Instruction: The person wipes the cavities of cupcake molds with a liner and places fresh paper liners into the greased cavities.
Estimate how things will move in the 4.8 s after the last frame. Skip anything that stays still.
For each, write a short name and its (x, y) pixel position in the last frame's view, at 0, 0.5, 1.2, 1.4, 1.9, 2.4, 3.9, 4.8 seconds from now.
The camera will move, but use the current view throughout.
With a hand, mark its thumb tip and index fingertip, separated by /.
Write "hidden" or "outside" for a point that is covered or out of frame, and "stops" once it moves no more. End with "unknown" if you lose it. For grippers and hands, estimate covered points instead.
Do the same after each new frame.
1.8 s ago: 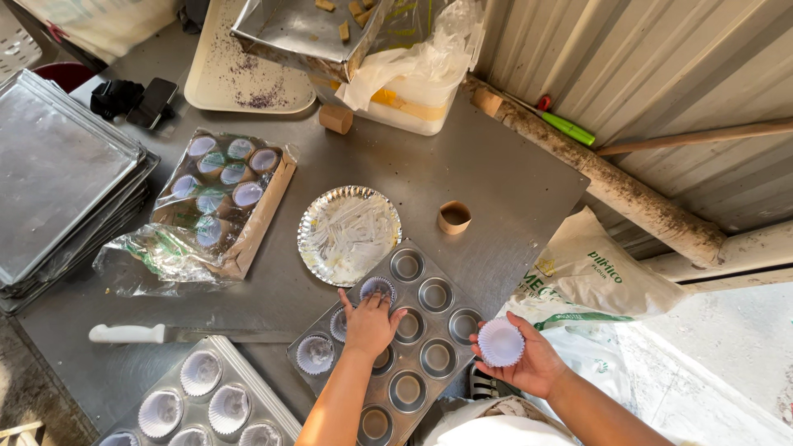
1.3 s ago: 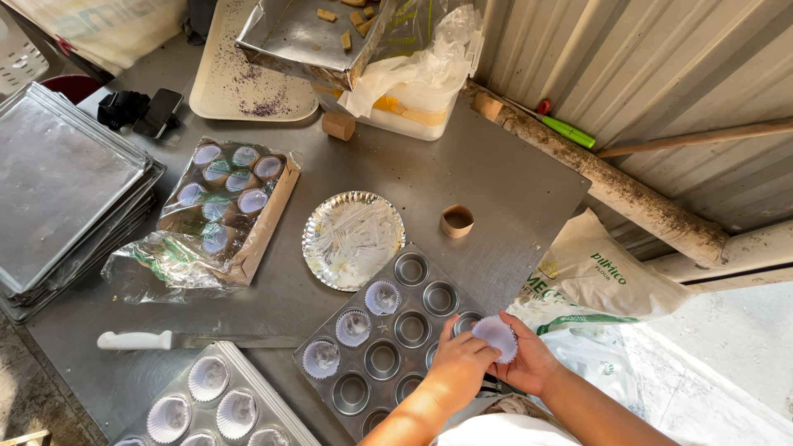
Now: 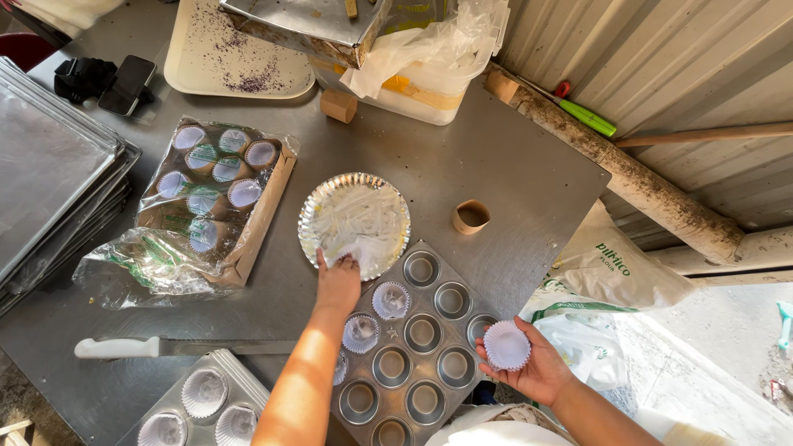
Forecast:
stack of white paper liners: (506, 346) (517, 343) (528, 349) (526, 347) (523, 346) (535, 346) (508, 331) (528, 334)
white paper liner: (359, 251) (335, 242) (429, 266) (431, 271) (426, 264) stops
white paper liner: hidden hidden hidden hidden hidden hidden (353, 251) (377, 225)
left hand: (351, 270)/(353, 262) (330, 237)/(333, 233) (421, 283)/(421, 273) (423, 285)/(425, 271) (436, 295)/(424, 275) (413, 285)/(416, 284) (344, 252)/(345, 243) (340, 228)/(343, 225)
right hand: (517, 319)/(488, 331) (528, 317)/(497, 327) (542, 323)/(510, 332) (540, 320)/(509, 331) (535, 318)/(504, 329) (550, 320)/(517, 330) (519, 305)/(491, 318) (543, 309)/(510, 317)

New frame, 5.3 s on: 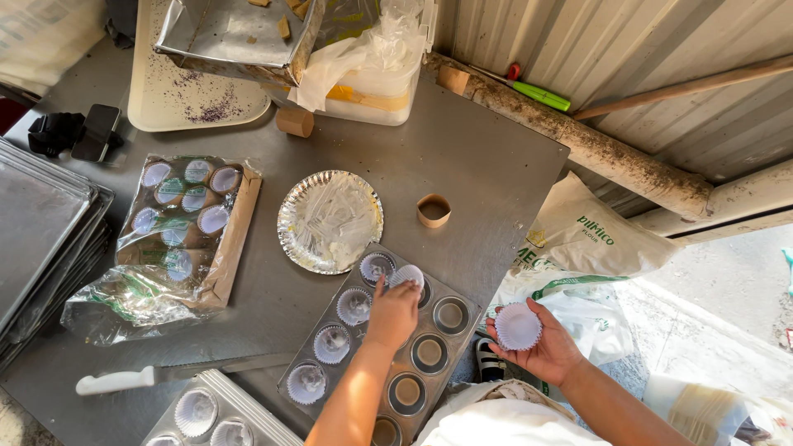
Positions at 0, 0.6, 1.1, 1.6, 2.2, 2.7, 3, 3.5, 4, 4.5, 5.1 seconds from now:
stack of white paper liners: (518, 327) (514, 329) (524, 327) (509, 314) (494, 320) (500, 324) (508, 329) (510, 330) (517, 326) (517, 324) (539, 332)
twelve-cup metal muffin tin: (380, 351) (380, 351) (380, 351) (391, 319) (406, 302) stops
white paper liner: (406, 280) (412, 290) (435, 247) stops
white paper liner: hidden hidden hidden hidden hidden (479, 311) (328, 228) (331, 243) (312, 234) (330, 222) (467, 262)
left hand: (415, 298)/(416, 288) (437, 314)/(419, 298) (373, 400)/(331, 394) (386, 383)/(352, 380) (491, 349)/(504, 334) (460, 324)/(460, 308) (338, 240)/(337, 236) (341, 259)/(344, 246) (321, 247)/(325, 244) (322, 232)/(326, 224) (472, 281)/(475, 270)
right hand: (530, 299)/(500, 311) (526, 301)/(498, 314) (535, 298)/(505, 311) (518, 284)/(488, 302) (504, 290)/(473, 307) (511, 294)/(483, 305) (520, 300)/(489, 312) (523, 300)/(494, 312) (531, 297)/(498, 307) (532, 296)/(502, 306) (555, 306)/(522, 316)

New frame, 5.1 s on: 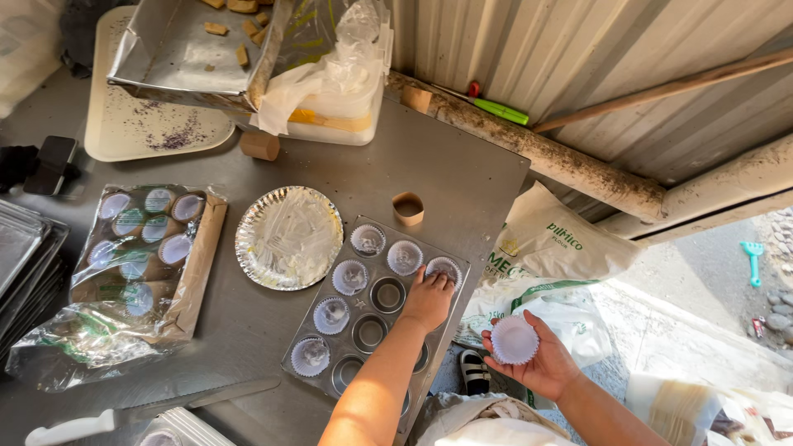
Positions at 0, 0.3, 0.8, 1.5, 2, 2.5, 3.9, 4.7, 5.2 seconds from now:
stack of white paper liners: (514, 339) (510, 334) (423, 329) (394, 309) (399, 301) (414, 291) (511, 305) (494, 308) (500, 315)
white paper liner: hidden hidden hidden (263, 277) (287, 270) (268, 262) (397, 289) stops
white paper liner: hidden hidden hidden hidden hidden hidden hidden (451, 278) (311, 247)
left hand: (448, 291)/(451, 280) (462, 299)/(449, 279) (427, 358)/(433, 349) (293, 283)/(295, 279) (310, 286)/(306, 275) (286, 265)/(289, 266) (457, 317)/(446, 292) (453, 301)/(446, 289) (323, 258)/(320, 250)
right hand: (528, 312)/(497, 324) (522, 306)/(491, 319) (428, 297)/(416, 314) (387, 281)/(373, 307) (393, 273)/(380, 299) (413, 264)/(394, 286) (527, 277)/(495, 290) (506, 281)/(476, 293) (512, 289)/(481, 300)

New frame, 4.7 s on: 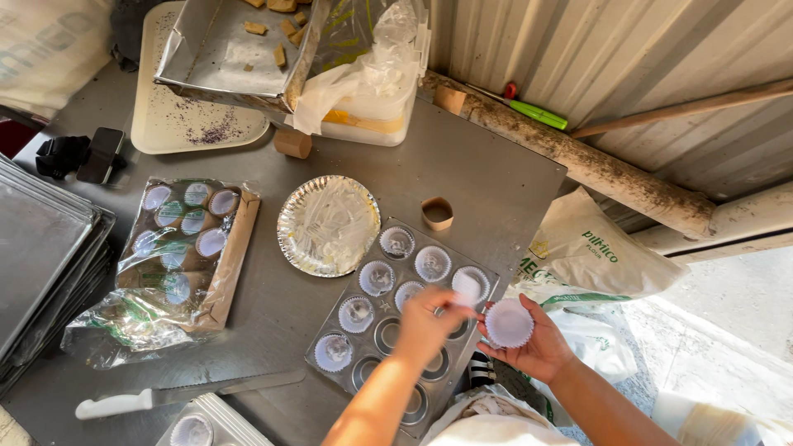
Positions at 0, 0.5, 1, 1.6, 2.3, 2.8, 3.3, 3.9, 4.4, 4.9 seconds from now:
stack of white paper liners: (509, 323) (515, 330) (527, 325) (552, 328) (546, 328) (498, 328) (480, 327) (495, 336) (508, 341) (520, 336)
white paper liner: (465, 292) (328, 250) (326, 251) (404, 284) (448, 313) (448, 320) stops
white paper liner: hidden hidden hidden hidden hidden hidden (449, 316) (328, 250) (332, 263) (359, 306)
left hand: (466, 315)/(460, 302) (340, 261)/(337, 253) (336, 263)/(332, 262) (401, 296)/(405, 292) (469, 344)/(448, 321) (495, 357)/(506, 350) (460, 338)/(455, 328) (341, 263)/(340, 258) (332, 268)/(330, 263) (361, 316)/(363, 308)
right hand: (523, 296)/(491, 307) (528, 305)/(496, 313) (543, 298)/(507, 306) (569, 301)/(532, 306) (564, 303)/(528, 309) (509, 298)/(479, 310) (490, 297)/(461, 306) (510, 307)/(480, 316) (524, 312)/(493, 320) (535, 307)/(502, 314)

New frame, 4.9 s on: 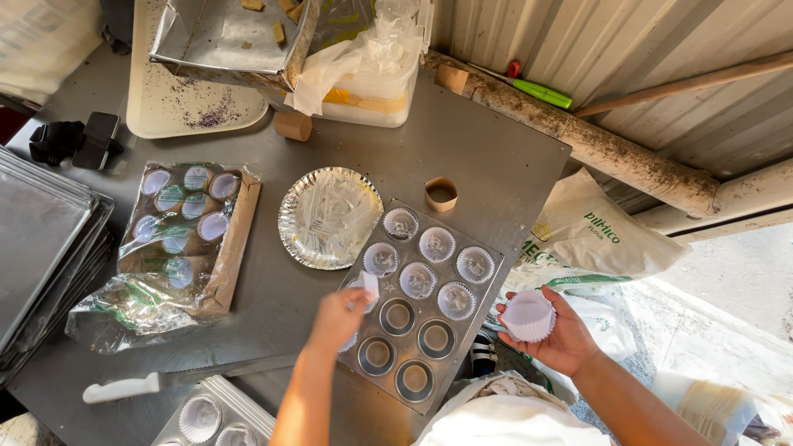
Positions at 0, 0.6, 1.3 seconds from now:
stack of white paper liners: (529, 316) (536, 322) (513, 323)
white paper liner: (367, 289) (395, 314) (403, 320)
left hand: (368, 299)/(370, 291) (412, 335)/(400, 322) (507, 344)/(519, 328)
right hand: (544, 287)/(510, 295) (553, 294)/(518, 301) (524, 292)/(490, 306)

